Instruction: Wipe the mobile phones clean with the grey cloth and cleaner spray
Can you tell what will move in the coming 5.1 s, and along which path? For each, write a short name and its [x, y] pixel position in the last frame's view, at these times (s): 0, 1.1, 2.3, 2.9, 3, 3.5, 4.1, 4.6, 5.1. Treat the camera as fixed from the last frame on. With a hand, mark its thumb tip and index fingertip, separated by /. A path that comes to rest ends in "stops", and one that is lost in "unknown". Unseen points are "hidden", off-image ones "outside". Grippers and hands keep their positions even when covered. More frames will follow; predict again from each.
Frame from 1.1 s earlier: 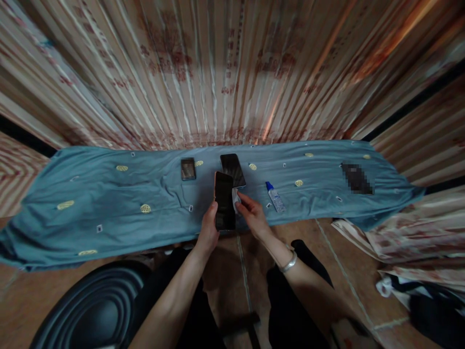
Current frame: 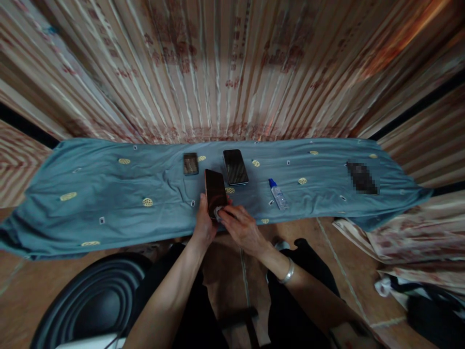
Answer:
flip phone with checkered case: [216, 194] [235, 210] [236, 212] [235, 207] [233, 205] [230, 201] stops
small grey cloth: [218, 213] [232, 186] [234, 187] [246, 180] [248, 182] [242, 186] stops
left hand: [203, 191]/[224, 195] [237, 207]/[240, 199] [238, 209]/[240, 200] [230, 205]/[240, 203] [227, 203]/[238, 202] [223, 199]/[233, 199] [221, 198]/[230, 198] stops
right hand: [224, 220]/[213, 212] [238, 197]/[230, 181] [242, 195]/[231, 182] [250, 186]/[244, 177] [250, 186]/[244, 178] [242, 191]/[238, 182] [241, 194]/[236, 185] [241, 195]/[237, 185] [244, 197]/[237, 186]

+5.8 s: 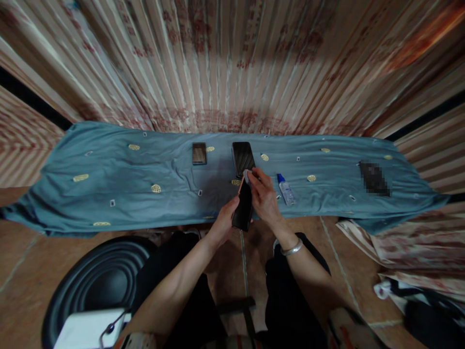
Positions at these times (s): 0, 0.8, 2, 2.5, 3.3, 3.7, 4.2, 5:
flip phone with checkered case: [243, 202] [231, 192] [245, 198] [242, 200] [232, 187] [227, 184] [223, 178] [239, 188]
small grey cloth: [246, 175] [238, 191] [253, 177] [244, 179] [222, 201] [221, 201] [231, 198] [231, 191]
left hand: [241, 196]/[248, 198] [223, 187]/[234, 187] [244, 196]/[248, 192] [236, 188]/[249, 193] [216, 177]/[238, 183] [212, 174]/[234, 179] [207, 172]/[231, 174] [226, 181]/[240, 186]
right hand: [254, 187]/[244, 172] [247, 200]/[235, 189] [260, 187]/[251, 172] [252, 190]/[242, 176] [232, 215]/[218, 200] [232, 214]/[217, 201] [240, 209]/[228, 197] [238, 207]/[224, 193]

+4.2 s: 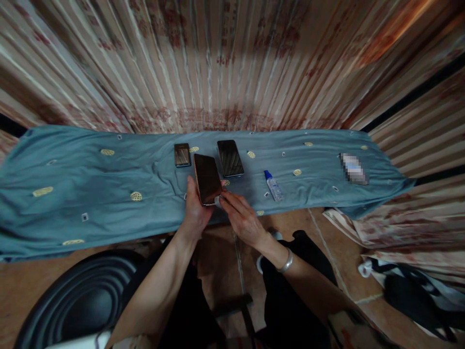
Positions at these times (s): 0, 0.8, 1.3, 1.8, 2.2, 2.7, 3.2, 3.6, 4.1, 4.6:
flip phone with checkered case: [208, 180] [226, 189] [234, 204] [237, 202] [235, 197] [220, 180] [216, 179] [219, 180] [220, 182] [224, 183]
small grey cloth: [218, 201] [217, 194] [232, 180] [245, 177] [244, 183] [234, 199] [228, 196] [215, 197] [212, 197] [215, 193]
left hand: [190, 176]/[216, 175] [211, 184]/[227, 187] [238, 198]/[236, 189] [239, 201]/[239, 193] [232, 196]/[234, 189] [213, 178]/[219, 176] [207, 176]/[222, 174] [197, 178]/[223, 177] [198, 181]/[224, 185] [205, 183]/[225, 187]
right hand: [228, 212]/[215, 200] [226, 209]/[210, 196] [239, 188]/[229, 172] [248, 180]/[241, 169] [244, 176]/[237, 176] [235, 192]/[230, 199] [235, 204]/[226, 189] [225, 208]/[214, 195] [219, 206]/[211, 192] [225, 207]/[212, 193]

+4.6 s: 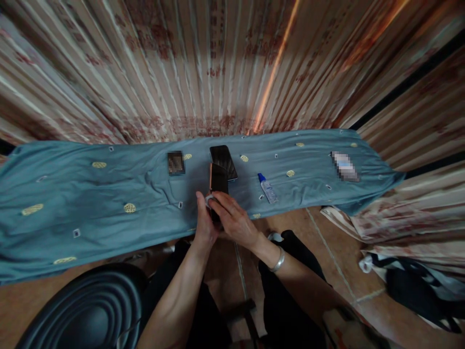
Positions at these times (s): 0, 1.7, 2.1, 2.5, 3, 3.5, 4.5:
flip phone with checkered case: [218, 190] [228, 209] [227, 206] [217, 199] [201, 194] [206, 197] [210, 198]
small grey cloth: [209, 201] [242, 184] [236, 192] [230, 200] [221, 227] [214, 212] [207, 224]
left hand: [198, 191]/[219, 193] [220, 209]/[228, 202] [217, 206]/[225, 200] [206, 200]/[212, 198] [190, 194]/[203, 186] [194, 197]/[210, 192] [196, 199]/[215, 200]
right hand: [220, 214]/[205, 201] [243, 180]/[237, 180] unknown

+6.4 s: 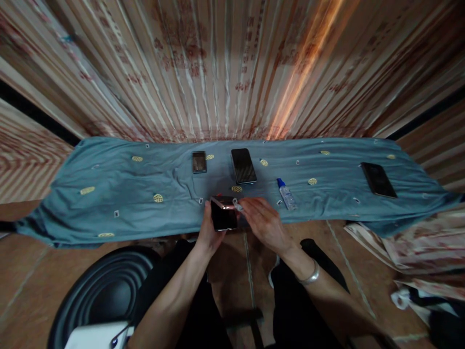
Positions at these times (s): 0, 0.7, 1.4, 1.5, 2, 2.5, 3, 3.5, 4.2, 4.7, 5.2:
flip phone with checkered case: [225, 213] [226, 213] [239, 224] [238, 223] [236, 226] [229, 222] [229, 219] [211, 218] [218, 230] [214, 224] [233, 227]
small grey cloth: [238, 207] [247, 212] [246, 214] [245, 213] [244, 214] [229, 211] [228, 214] [218, 228] [225, 217] [230, 226] [245, 220]
left hand: [209, 199]/[220, 193] [215, 199]/[221, 192] [249, 231]/[231, 198] [249, 232]/[230, 197] [232, 215]/[231, 199] [220, 204]/[234, 201] [220, 200]/[232, 203] [199, 206]/[219, 208] [208, 216]/[220, 216] [200, 216]/[214, 212] [224, 214]/[232, 213]
right hand: [244, 214]/[233, 203] [249, 205]/[241, 201] [246, 206]/[234, 208] [247, 205]/[235, 207] [246, 205]/[233, 204] [235, 217]/[226, 198] [233, 221]/[219, 208] [228, 231]/[212, 225] [227, 220]/[218, 208] [229, 226]/[220, 217] [240, 216]/[234, 212]

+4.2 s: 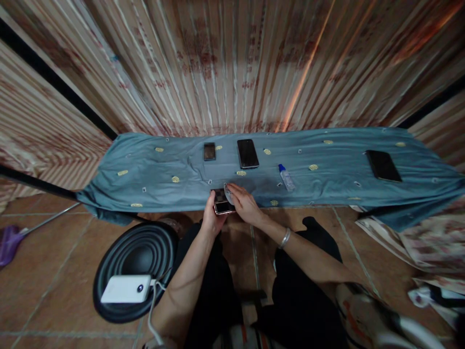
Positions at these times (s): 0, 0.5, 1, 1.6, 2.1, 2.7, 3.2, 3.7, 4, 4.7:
flip phone with checkered case: [223, 202] [220, 198] [235, 201] [230, 193] [238, 184] [231, 189] [235, 194] [235, 198] [236, 195] [229, 190]
small grey cloth: [229, 193] [233, 201] [246, 196] [245, 204] [250, 187] [236, 193] [239, 185] [236, 187] [239, 183] [234, 191]
left hand: [214, 190]/[225, 191] [208, 190]/[219, 188] [228, 189]/[235, 190] [220, 182]/[228, 184] [234, 189]/[226, 183] [230, 185]/[237, 186] [229, 187]/[239, 189] [234, 189]/[241, 192] [226, 186]/[238, 188] [226, 186]/[232, 191]
right hand: [231, 195]/[223, 186] [232, 199]/[225, 193] [241, 191]/[237, 189] [240, 193]/[240, 195] [246, 187]/[244, 189] [234, 203]/[231, 184] [241, 193]/[235, 179] [239, 190]/[230, 177] [239, 189]/[232, 180] [239, 197]/[227, 183]

